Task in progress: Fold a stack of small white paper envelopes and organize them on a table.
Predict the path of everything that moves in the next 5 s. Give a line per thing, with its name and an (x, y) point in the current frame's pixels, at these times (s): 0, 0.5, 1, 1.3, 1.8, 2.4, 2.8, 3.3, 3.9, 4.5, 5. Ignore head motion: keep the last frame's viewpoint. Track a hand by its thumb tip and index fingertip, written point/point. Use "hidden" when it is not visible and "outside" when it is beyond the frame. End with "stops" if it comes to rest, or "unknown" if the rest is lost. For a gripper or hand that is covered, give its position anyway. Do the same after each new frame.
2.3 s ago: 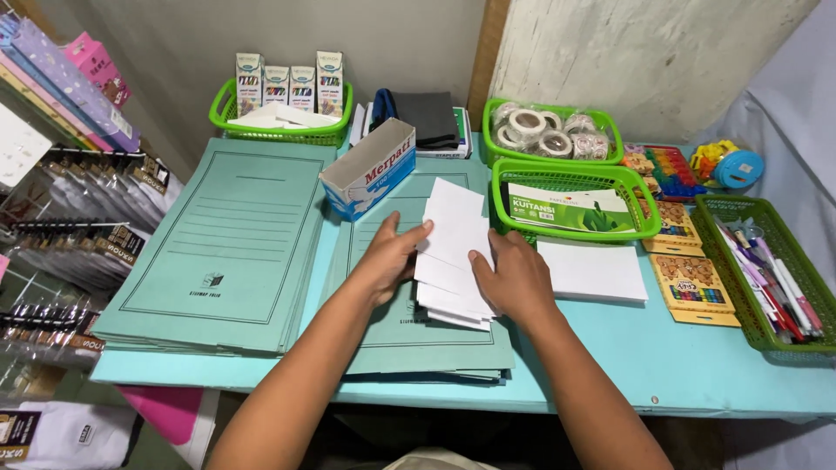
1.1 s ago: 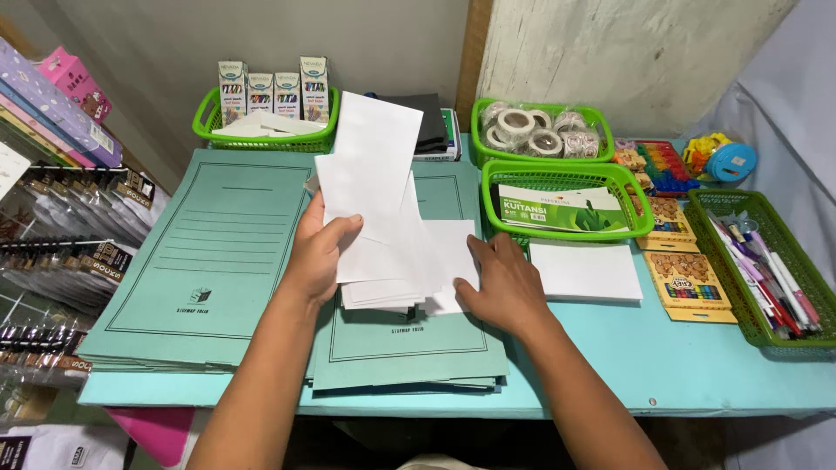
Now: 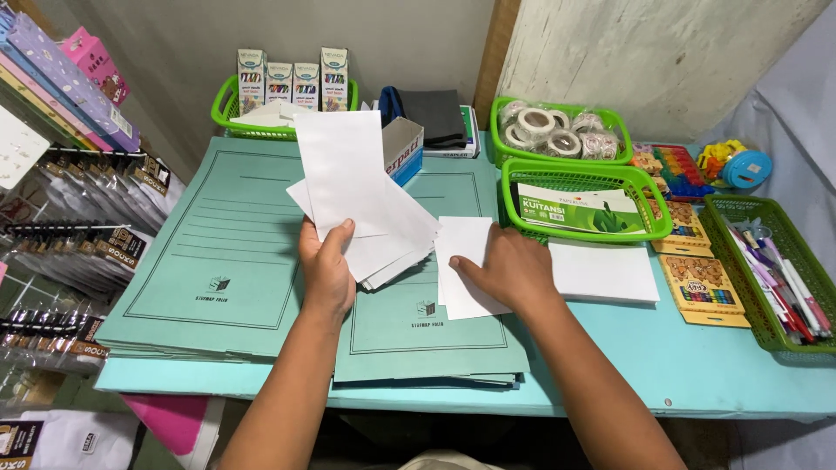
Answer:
stack of white envelopes: (362, 202) (359, 208) (359, 207) (353, 206) (336, 200) (339, 202) (333, 199) (334, 202) (324, 198) (349, 198) (466, 170)
loose white envelopes: (469, 266) (467, 279) (467, 288) (460, 284) (458, 283) (456, 284) (452, 277) (448, 274) (476, 228) (466, 198) hidden
left hand: (347, 225)/(336, 196) (347, 226)/(334, 200) (347, 226)/(335, 200) (342, 226)/(329, 198) (324, 223)/(314, 194) (329, 227)/(318, 197) (326, 225)/(312, 195) (323, 225)/(309, 196) (318, 222)/(304, 192) (339, 217)/(322, 191) (433, 197)/(436, 162)
right hand: (453, 265)/(496, 246) (458, 282)/(477, 228) (453, 280)/(476, 232) (439, 278)/(457, 223) (438, 288)/(466, 236) (441, 299)/(480, 223) (431, 298)/(461, 234) (442, 280)/(464, 226) (487, 215)/(476, 190) (491, 198)/(488, 196) (489, 170)/(498, 146)

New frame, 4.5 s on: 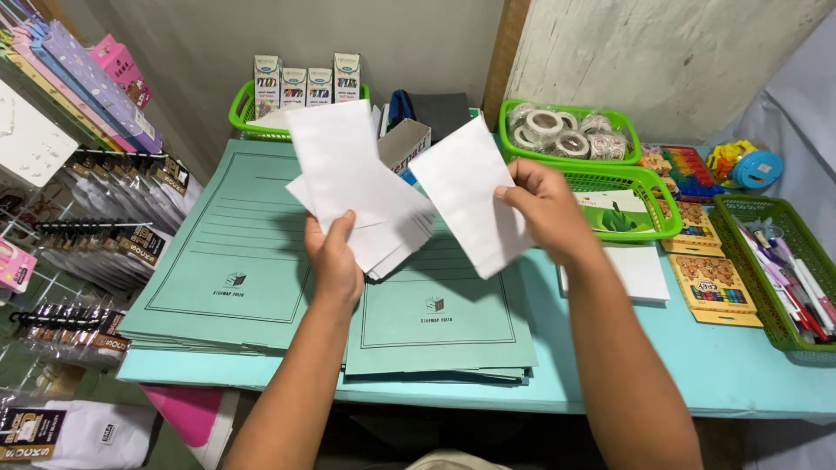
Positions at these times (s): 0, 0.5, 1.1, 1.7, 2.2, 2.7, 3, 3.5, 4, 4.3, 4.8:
stack of white envelopes: (358, 196) (469, 168) (469, 181) (468, 187) (462, 180) (466, 188) (455, 195) (463, 196) (473, 226) (470, 225) (502, 221)
left hand: (348, 214)/(332, 189) (438, 195)/(440, 160) (453, 186)/(446, 170) (455, 195)/(445, 165) (456, 201)/(436, 160) (456, 202)/(444, 174) (448, 213)/(436, 182) (456, 213)/(448, 187) (469, 205)/(470, 161) (464, 180)/(477, 156) (461, 171)/(472, 154)
right hand: (495, 195)/(491, 194) (492, 168)/(501, 145) (479, 189)/(488, 168) (478, 195)/(490, 170) (464, 202)/(484, 173) (467, 204)/(475, 181) (464, 211)/(476, 184) (471, 209)/(485, 186) (488, 217)/(483, 195) (493, 222)/(478, 210) (583, 251)/(537, 225)

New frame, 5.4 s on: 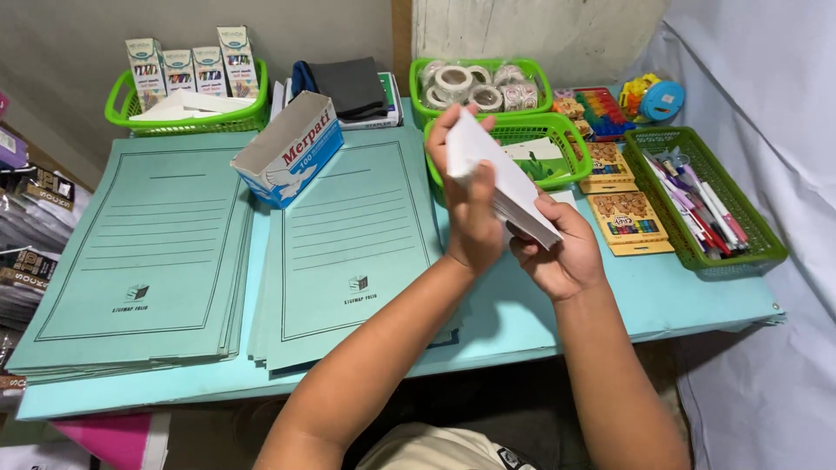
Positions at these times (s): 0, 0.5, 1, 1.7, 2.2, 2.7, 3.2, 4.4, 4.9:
stack of white envelopes: (499, 180) (441, 172) (412, 197) (414, 200) (443, 190) (494, 186) (509, 218) (554, 216) (540, 229)
flat pile of white envelopes: (559, 201) (559, 201) (524, 220) (522, 219) (547, 188) (547, 188) hidden hidden hidden
left hand: (485, 165)/(455, 114) (435, 123)/(416, 108) (398, 147)/(413, 149) (406, 158)/(399, 142) (483, 203)/(417, 135) (476, 206)/(469, 153) (477, 221)/(501, 195) (497, 230)/(470, 177) (503, 232)/(462, 193)
right hand: (542, 200)/(519, 185) (528, 254)/(536, 204) (549, 232)/(545, 215) (539, 226)/(552, 208) (471, 229)/(471, 187) (514, 214)/(515, 176) (539, 207)/(557, 179) (582, 215)/(593, 185) (578, 213)/(598, 181)

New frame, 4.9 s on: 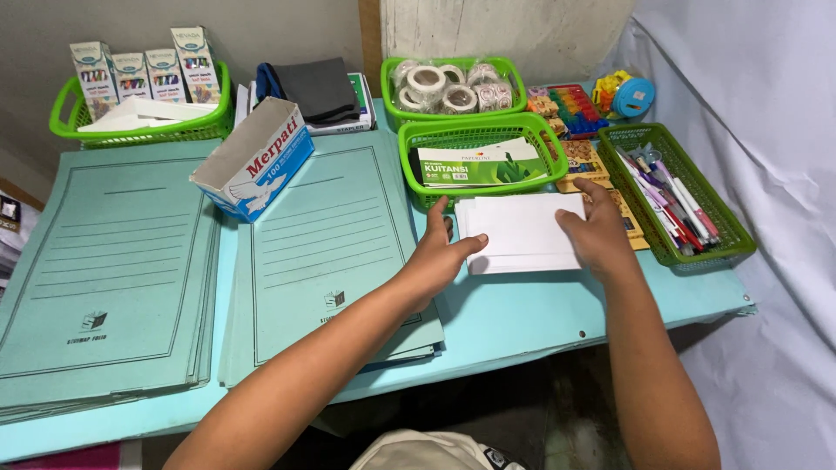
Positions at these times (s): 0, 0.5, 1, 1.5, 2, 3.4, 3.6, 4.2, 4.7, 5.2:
stack of white envelopes: (521, 232) (513, 231) (515, 239) (505, 245) (530, 240) (528, 237) (523, 239) (532, 237) (532, 246) (529, 249)
left hand: (486, 238)/(442, 198) (489, 287)/(470, 201) (487, 279)/(472, 206) (497, 303)/(484, 208) (501, 275)/(533, 189) (490, 219)/(445, 194) (494, 225)/(447, 198) (505, 264)/(489, 206) (501, 242)/(510, 231) (507, 260)/(509, 240)
right hand: (559, 214)/(577, 181) (556, 206)/(567, 183) (539, 216)/(550, 201) (520, 304)/(508, 207) (544, 285)/(529, 215) (585, 222)/(578, 203) (576, 223)/(573, 205) (547, 274)/(536, 245) (554, 260)/(551, 240) (547, 273)/(537, 259)

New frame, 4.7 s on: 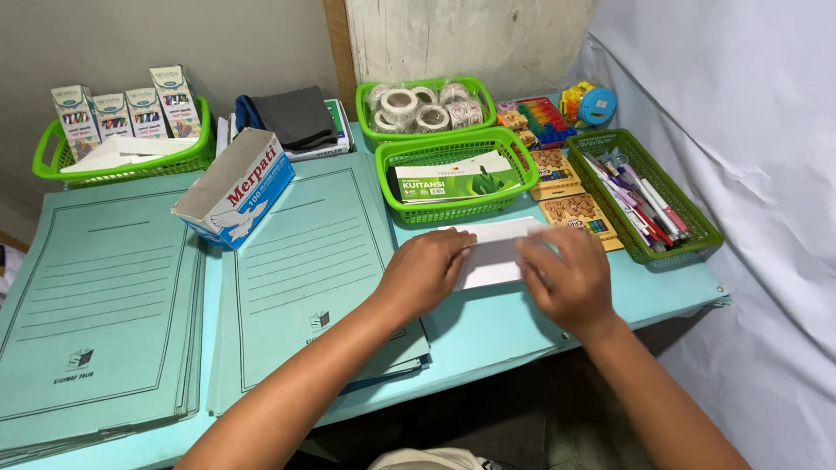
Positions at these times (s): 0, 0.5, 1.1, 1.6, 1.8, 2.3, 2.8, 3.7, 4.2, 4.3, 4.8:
stack of white envelopes: (494, 257) (492, 259) (494, 259) (493, 257) (493, 259) (493, 261) (492, 264) (494, 266) (476, 272) stops
thin bunch of white envelopes: (496, 235) (494, 242) (493, 238) (491, 240) (493, 235) (496, 235) (497, 232) (500, 233) (507, 241) (489, 229) (349, 223)
left hand: (467, 255)/(475, 244) (473, 272)/(475, 253) (470, 261)/(472, 256) (473, 283)/(471, 256) (469, 268)/(473, 254) (466, 259)/(471, 250) (468, 268)/(474, 250) (471, 267)/(473, 252) (449, 256)/(470, 232) (426, 259)/(456, 233) (315, 246)/(307, 225)
right hand: (519, 269)/(513, 250) (515, 281)/(505, 269) (513, 284)/(511, 268) (515, 265)/(516, 261) (517, 265)/(521, 255) (512, 281)/(510, 269) (517, 254)/(522, 247) (520, 259)/(524, 252) (562, 222)/(529, 203) (525, 226)/(514, 194) (382, 221)/(374, 204)

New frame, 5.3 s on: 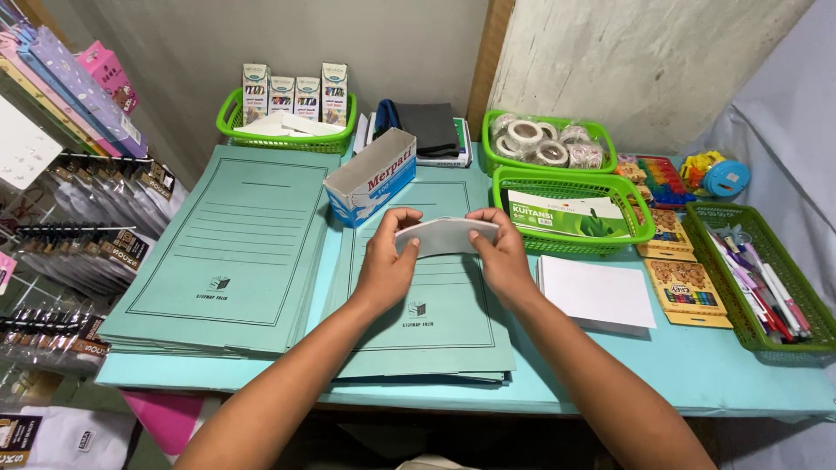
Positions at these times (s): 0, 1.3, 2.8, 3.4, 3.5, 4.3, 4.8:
left hand: (417, 240)/(416, 215) (432, 197)/(432, 172) (561, 272)/(557, 265) (568, 298)/(560, 280) (565, 298)/(560, 279) (564, 288)/(562, 280) (563, 290)/(560, 281)
right hand: (470, 232)/(468, 217) (480, 170)/(477, 144) (596, 326)/(596, 311) (607, 297)/(609, 293) (609, 295)/(611, 288) (601, 323)/(605, 313) (602, 319)/(604, 310)

